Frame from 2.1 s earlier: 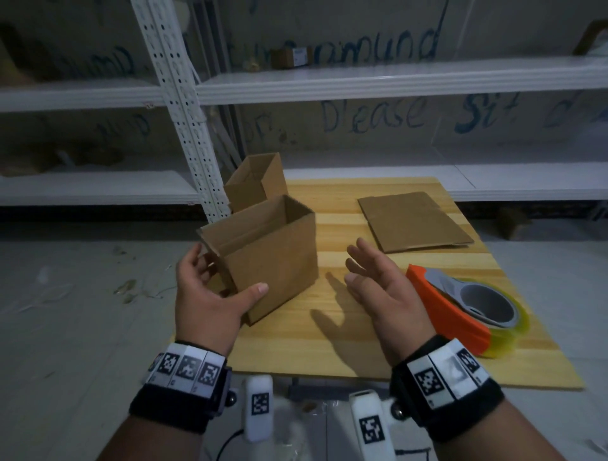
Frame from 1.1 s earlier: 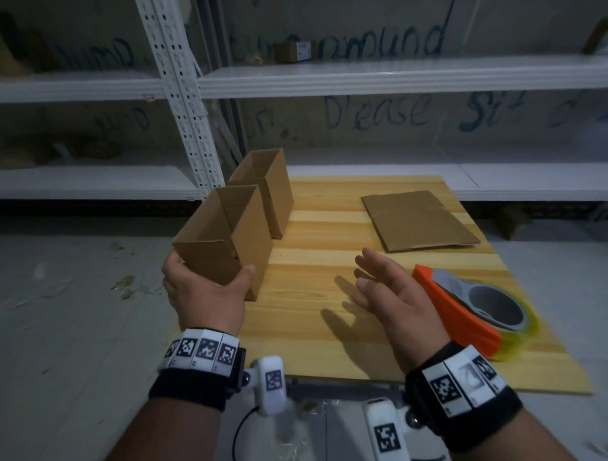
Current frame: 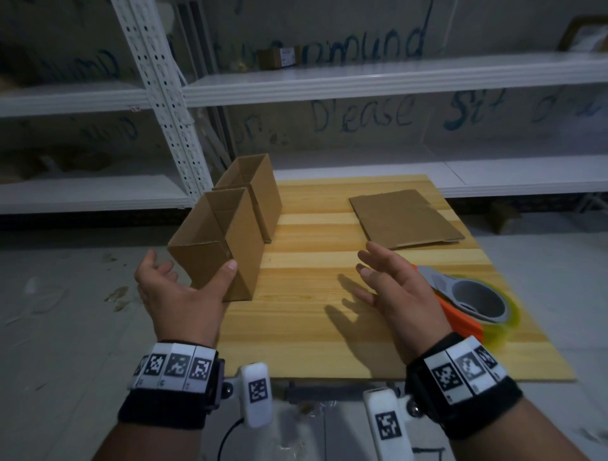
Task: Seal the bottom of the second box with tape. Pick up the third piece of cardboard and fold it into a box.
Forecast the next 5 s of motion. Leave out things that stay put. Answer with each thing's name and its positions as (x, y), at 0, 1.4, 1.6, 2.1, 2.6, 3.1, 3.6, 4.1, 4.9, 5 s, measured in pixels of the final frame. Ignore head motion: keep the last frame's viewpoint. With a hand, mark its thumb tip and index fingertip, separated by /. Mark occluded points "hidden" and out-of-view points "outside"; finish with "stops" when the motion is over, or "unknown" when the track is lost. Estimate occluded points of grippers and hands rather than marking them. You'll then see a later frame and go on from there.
foldable brown cardboard carton: (404, 219) (404, 219) (404, 219) (408, 216) (383, 206) (366, 217) (373, 249) (348, 264) (351, 250) (350, 248)
left hand: (229, 263)/(154, 251) (373, 226)/(365, 239) (378, 229)/(367, 245) (380, 241)/(374, 244) (344, 235)/(342, 241) (311, 268)/(311, 274) (338, 306)/(326, 301) (326, 290)/(293, 249) (299, 264)/(285, 234) (296, 263)/(287, 234)
right hand: (364, 271)/(370, 242) (506, 239)/(504, 227) (512, 237)/(513, 225) (521, 240)/(520, 229) (499, 238)/(497, 226) (478, 225)/(467, 219) (450, 248)/(445, 230) (422, 262)/(419, 238) (422, 241)/(430, 212) (427, 239)/(428, 215)

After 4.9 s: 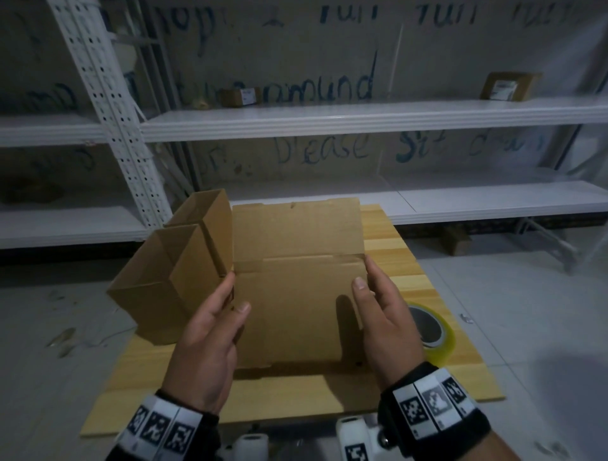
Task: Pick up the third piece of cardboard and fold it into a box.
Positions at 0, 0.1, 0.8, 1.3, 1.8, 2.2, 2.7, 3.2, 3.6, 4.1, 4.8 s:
foldable brown cardboard carton: (298, 285) (297, 282) (294, 290) (303, 301) (309, 297) (309, 303) (320, 296) (291, 291) (288, 319) (298, 317) (301, 313)
left hand: (242, 304)/(233, 272) (241, 302)/(234, 272) (255, 305)/(240, 282) (232, 303)/(242, 297) (230, 302)/(250, 295) (238, 315)/(245, 307) (226, 295)/(247, 299) (257, 337)/(222, 281) (268, 376)/(248, 282) (267, 349)/(226, 260) (275, 324)/(241, 256)
right hand: (357, 276)/(367, 247) (361, 275)/(365, 250) (369, 264)/(349, 266) (357, 276)/(347, 304) (368, 271)/(349, 292) (384, 265)/(356, 275) (402, 264)/(384, 256) (373, 275)/(374, 284) (344, 301)/(357, 246) (331, 309)/(345, 253) (329, 324)/(325, 285)

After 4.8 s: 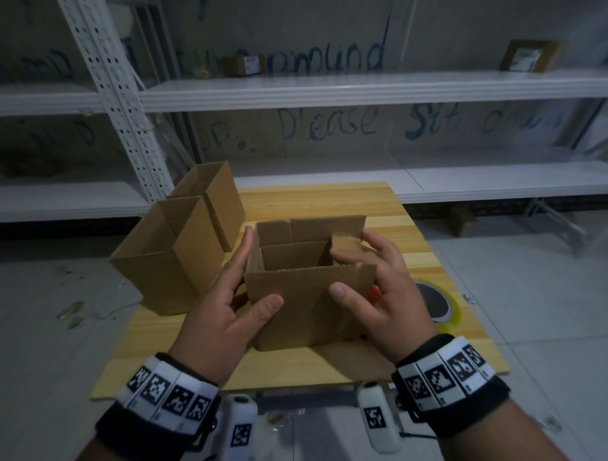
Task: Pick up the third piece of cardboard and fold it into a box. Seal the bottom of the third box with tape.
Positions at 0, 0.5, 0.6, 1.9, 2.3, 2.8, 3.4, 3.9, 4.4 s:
foldable brown cardboard carton: (308, 283) (306, 288) (305, 288) (301, 299) (304, 301) stops
orange tape dispenser with tape roll: (436, 304) (436, 304) (436, 304) (436, 304) (436, 304) (436, 304) (436, 304) (404, 290) (445, 267)
left hand: (280, 293)/(246, 224) (282, 289)/(288, 258) (268, 281)/(289, 260) (259, 257)/(263, 272) (264, 264)/(265, 262) (257, 264)/(272, 260) (271, 265)/(272, 260) (263, 268)/(268, 262) (262, 262)/(272, 251)
right hand: (336, 294)/(332, 256) (340, 279)/(325, 278) (348, 272)/(326, 278) (351, 262)/(343, 247) (350, 264)/(342, 250) (352, 262)/(345, 245) (401, 267)/(405, 272) (385, 302)/(395, 259) (457, 233)/(429, 232)

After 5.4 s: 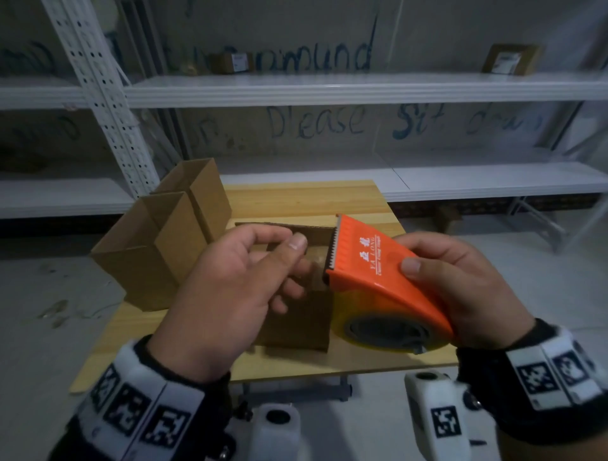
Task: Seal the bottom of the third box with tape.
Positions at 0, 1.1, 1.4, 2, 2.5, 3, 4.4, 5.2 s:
foldable brown cardboard carton: (299, 299) (299, 299) (299, 299) (299, 299) (299, 299) (299, 299) (284, 292) (291, 293)
orange tape dispenser with tape roll: (388, 285) (395, 292) (410, 286) (399, 263) (387, 263) (385, 260) (389, 254) (396, 257)
left hand: (302, 250)/(295, 233) (232, 257)/(191, 227) (186, 224)/(147, 215) (195, 243)/(157, 223) (200, 241)/(163, 225) (208, 238)/(174, 227) (232, 224)/(252, 238) (275, 309)/(263, 272)
right hand: (412, 271)/(383, 259) (414, 279)/(385, 263) (419, 271)/(403, 256) (400, 271)/(404, 242) (402, 262)/(390, 243) (396, 260)/(388, 234) (404, 254)/(395, 231) (407, 258)/(396, 232)

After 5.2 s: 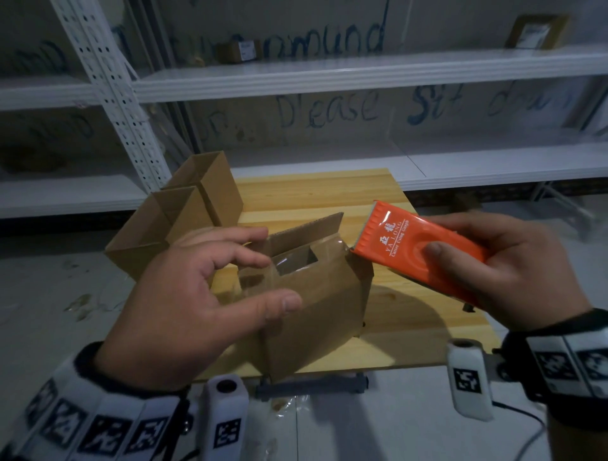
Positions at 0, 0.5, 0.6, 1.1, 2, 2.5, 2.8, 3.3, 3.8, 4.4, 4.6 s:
foldable brown cardboard carton: (309, 293) (306, 301) (305, 301) (307, 304) (304, 304) (305, 303) (301, 301) (311, 293) (313, 295) (309, 301) (309, 300)
orange tape dispenser with tape roll: (423, 253) (416, 254) (416, 254) (415, 260) (407, 227) (405, 234) (406, 242) (411, 246) (414, 251) (453, 248) (451, 250)
left hand: (292, 310)/(277, 270) (305, 338)/(278, 260) (300, 313)/(272, 256) (279, 276)/(267, 261) (281, 285)/(266, 259) (284, 289)/(268, 257) (259, 284)/(271, 260) (258, 261)/(276, 243) (316, 281)/(325, 249) (310, 286)/(320, 250) (307, 287)/(319, 250)
right hand: (433, 253)/(420, 225) (410, 252)/(415, 226) (420, 252)/(415, 228) (425, 242)/(416, 231) (389, 202)/(384, 206) (384, 215)/(383, 214) (385, 223)/(388, 225) (391, 220)/(396, 228) (394, 217)/(396, 229) (429, 223)/(429, 230) (425, 226)/(428, 230)

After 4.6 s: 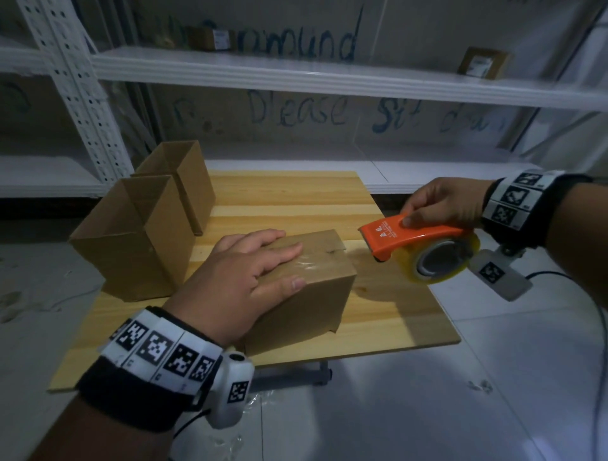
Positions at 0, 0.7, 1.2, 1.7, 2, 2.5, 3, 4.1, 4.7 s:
foldable brown cardboard carton: (296, 291) (297, 293) (297, 290) (299, 289) (298, 290) (295, 289) (293, 290) (290, 287) (288, 271)
orange tape dispenser with tape roll: (422, 246) (380, 228) (379, 267) (364, 259) (372, 273) (412, 271) stops
left hand: (298, 277)/(304, 244) (306, 280)/(305, 246) (300, 279)/(305, 246) (299, 277)/(304, 244) (304, 277)/(305, 244) (306, 270)/(302, 240) (278, 249)/(272, 213) (248, 238)/(257, 247) (222, 244)/(244, 229)
right hand: (398, 225)/(400, 229) (353, 221)/(367, 209) (366, 258)/(381, 252) (357, 262)/(370, 245) (353, 245)/(366, 236) (365, 189)/(330, 217) (318, 230)/(312, 235) (338, 227)/(314, 244) (347, 221)/(335, 209)

